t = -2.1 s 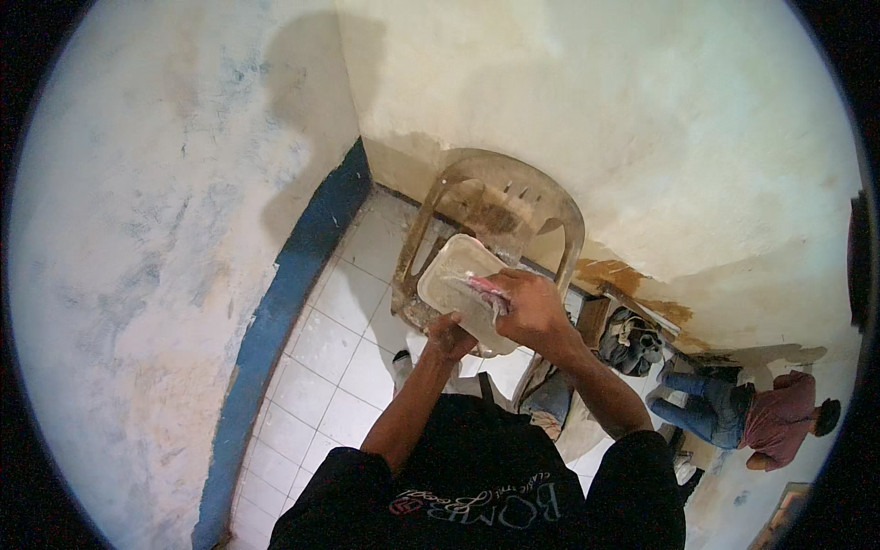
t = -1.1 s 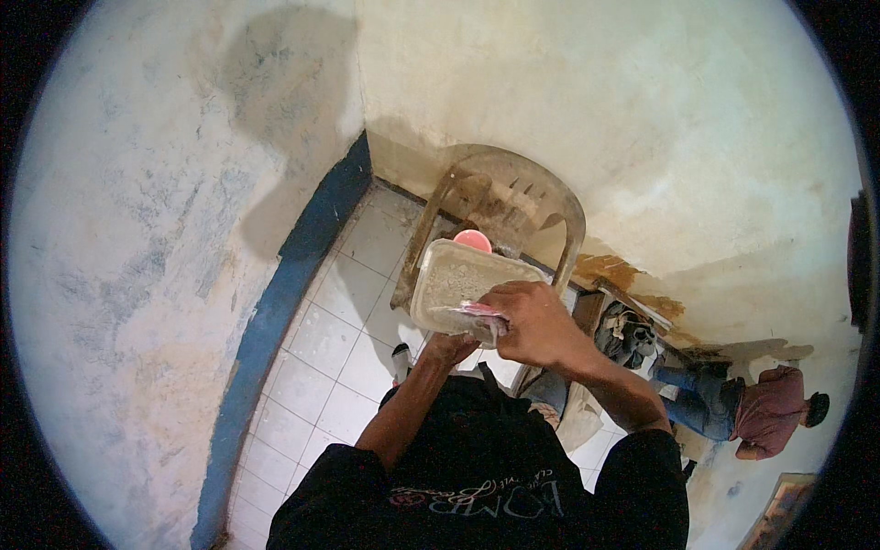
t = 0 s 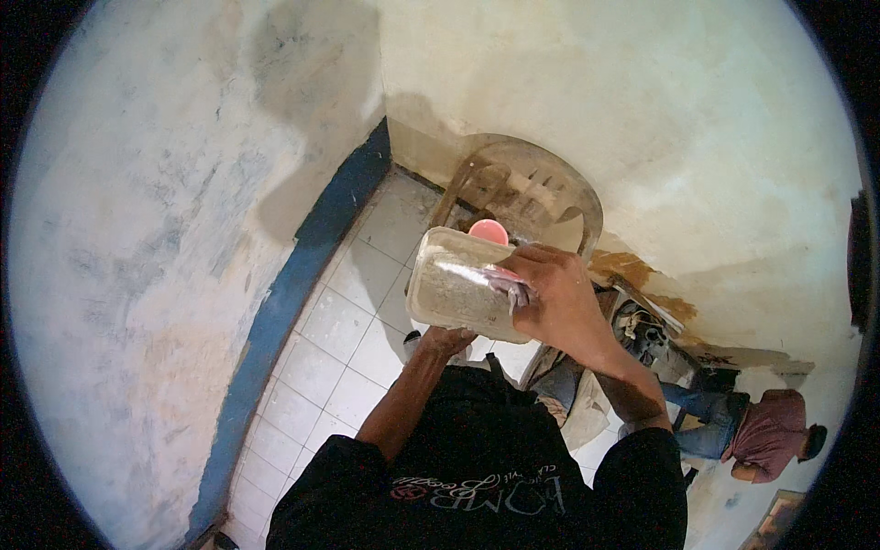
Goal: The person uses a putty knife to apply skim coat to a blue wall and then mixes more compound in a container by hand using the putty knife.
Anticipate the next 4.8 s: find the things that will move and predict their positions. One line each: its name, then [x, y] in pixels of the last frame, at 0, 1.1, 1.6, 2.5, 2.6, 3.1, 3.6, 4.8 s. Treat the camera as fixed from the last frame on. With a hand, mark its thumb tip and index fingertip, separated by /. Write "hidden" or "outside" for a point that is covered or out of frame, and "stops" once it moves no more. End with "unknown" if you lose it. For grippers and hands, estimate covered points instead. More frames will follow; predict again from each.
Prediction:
putty knife with red handle: [495, 275] [479, 298] [481, 320] [486, 285] [484, 283] [487, 326] [491, 314] [483, 282]
right hand: [516, 306]/[496, 267] [508, 324]/[490, 295] [513, 337]/[487, 308] [514, 317]/[498, 285] [509, 310]/[492, 278] [513, 354]/[493, 322] [518, 341]/[493, 306] [503, 312]/[487, 285]

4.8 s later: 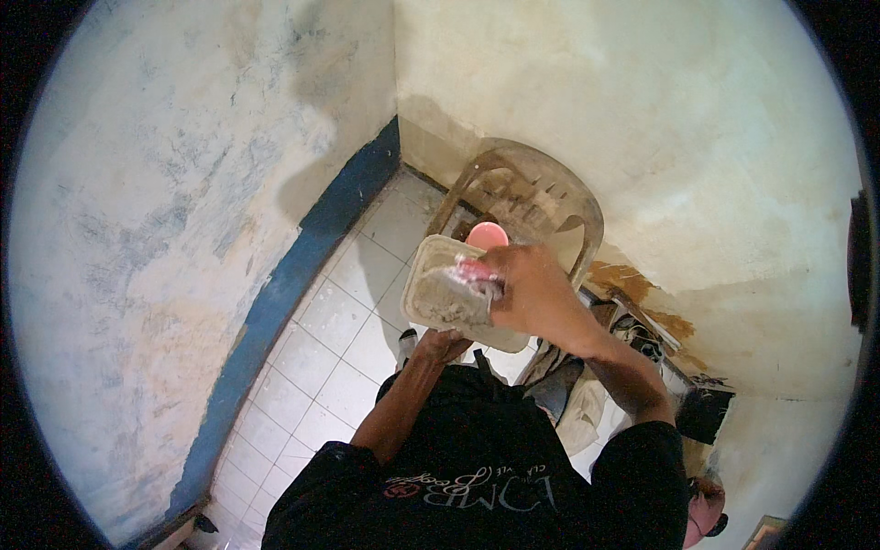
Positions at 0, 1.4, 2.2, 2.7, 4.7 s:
putty knife with red handle: [470, 274] [469, 272] [475, 264] [461, 259] [446, 291]
right hand: [487, 304]/[474, 276] [492, 300]/[474, 269] [502, 285]/[488, 257] [487, 283]/[476, 256] [471, 324]/[461, 296]

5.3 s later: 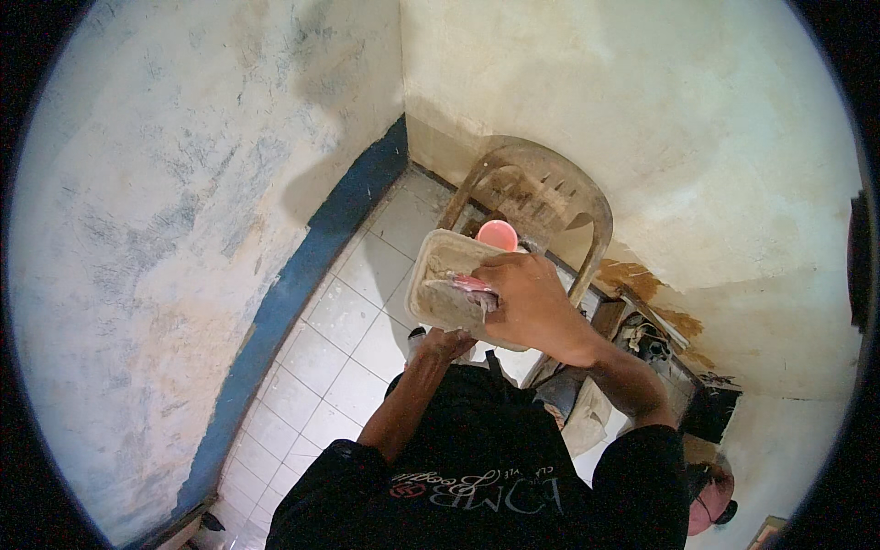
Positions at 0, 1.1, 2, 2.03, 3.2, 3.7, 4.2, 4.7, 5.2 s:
putty knife with red handle: [463, 285] [467, 275] [476, 282] [470, 282] [465, 281] [472, 269] [468, 313] [470, 294] [461, 321]
left hand: [457, 332]/[468, 286] [466, 327]/[473, 280] [471, 324]/[477, 284] [469, 324]/[477, 284] [449, 292]/[469, 277] [455, 313]/[473, 283] [466, 329]/[474, 281] [468, 314]/[478, 294] [464, 321]/[476, 294]
right hand: [485, 317]/[473, 282] [493, 310]/[479, 277] [508, 303]/[489, 276] [504, 303]/[486, 277] [496, 297]/[481, 273] [501, 302]/[487, 278] [488, 333]/[470, 311] [489, 325]/[474, 299] [491, 336]/[468, 309]

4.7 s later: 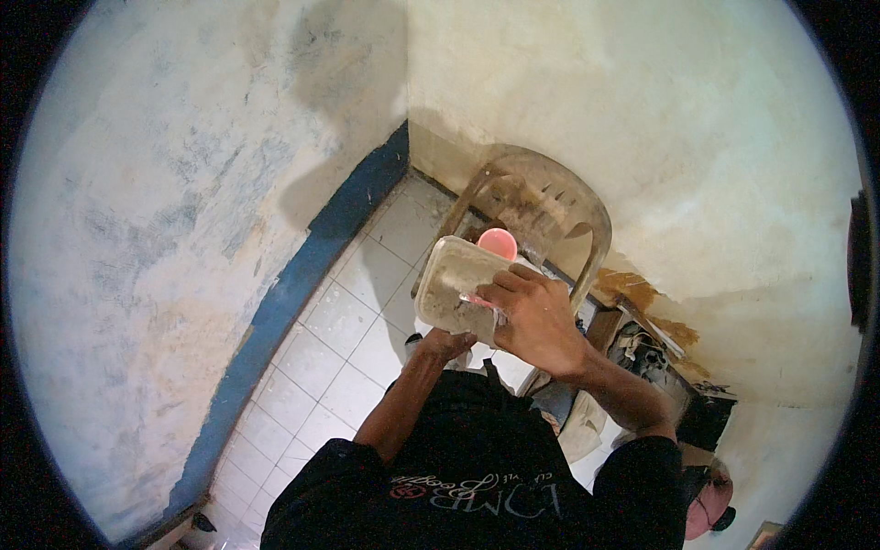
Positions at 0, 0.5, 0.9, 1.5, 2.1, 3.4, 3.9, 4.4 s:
putty knife with red handle: [474, 300] [465, 327] [480, 303] [490, 270] [483, 264] [482, 292] [479, 284] [486, 279]
left hand: [469, 320]/[479, 301] [465, 327]/[478, 300] [464, 329]/[475, 297] [474, 338]/[475, 293] [464, 330]/[478, 292] [462, 322]/[479, 293] [479, 344]/[480, 293] [469, 337]/[473, 288]
right hand: [492, 330]/[478, 305] [494, 342]/[472, 315] [498, 332]/[482, 304] [508, 304]/[490, 275] [500, 296]/[497, 276] [507, 319]/[485, 289] [499, 314]/[493, 292] [508, 310]/[491, 282]

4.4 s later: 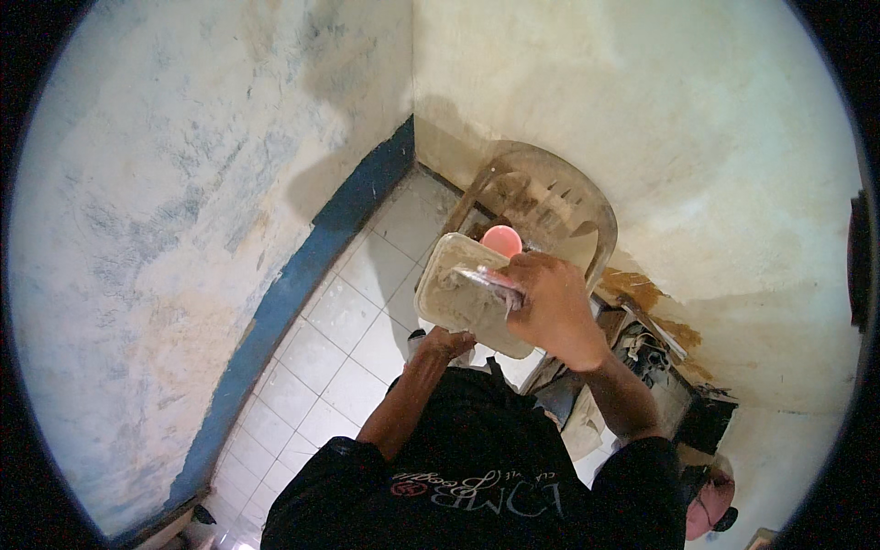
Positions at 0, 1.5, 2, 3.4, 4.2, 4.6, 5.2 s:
putty knife with red handle: [491, 279] [479, 304] [484, 294] [496, 258] [478, 277] [468, 285] [489, 276]
left hand: [472, 335]/[477, 285] [470, 318]/[486, 301] [472, 316]/[483, 289] [462, 331]/[478, 288] [468, 328]/[475, 279] [462, 323]/[474, 282] [467, 328]/[478, 286]
right hand: [513, 311]/[496, 282] [504, 331]/[484, 307] [509, 315]/[485, 285] [520, 286]/[498, 261] [500, 312]/[483, 283] [489, 320]/[475, 295] [515, 307]/[495, 274]

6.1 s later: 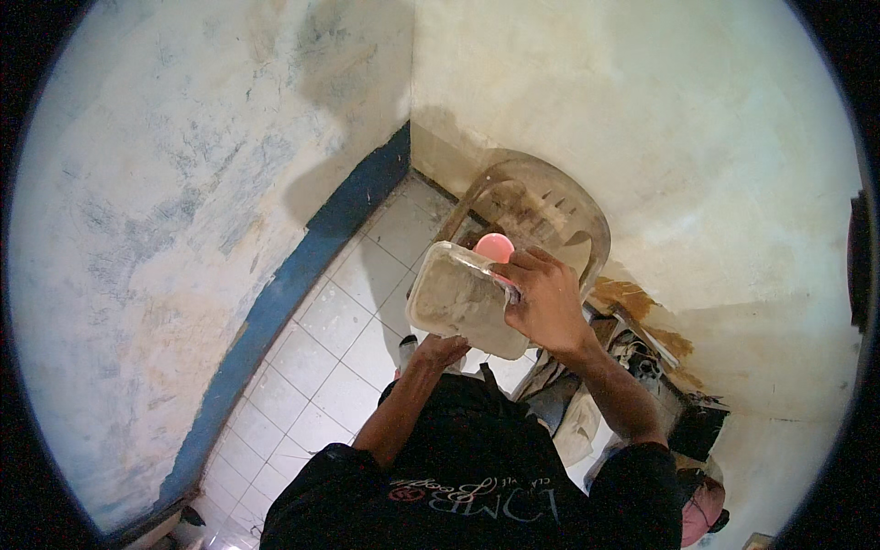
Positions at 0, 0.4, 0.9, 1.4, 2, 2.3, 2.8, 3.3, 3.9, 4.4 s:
putty knife with red handle: [491, 275] [466, 291] [472, 273] [459, 306] [456, 301] [470, 283] [453, 327] [476, 306] [494, 278] [459, 318]
right hand: [515, 306]/[496, 272] [491, 316]/[473, 289] [497, 302]/[487, 282] [485, 321]/[479, 302] [478, 320]/[476, 299] [487, 315]/[477, 292] [485, 341]/[470, 318] [497, 332]/[479, 302] [509, 304]/[501, 281] [477, 343]/[460, 313]

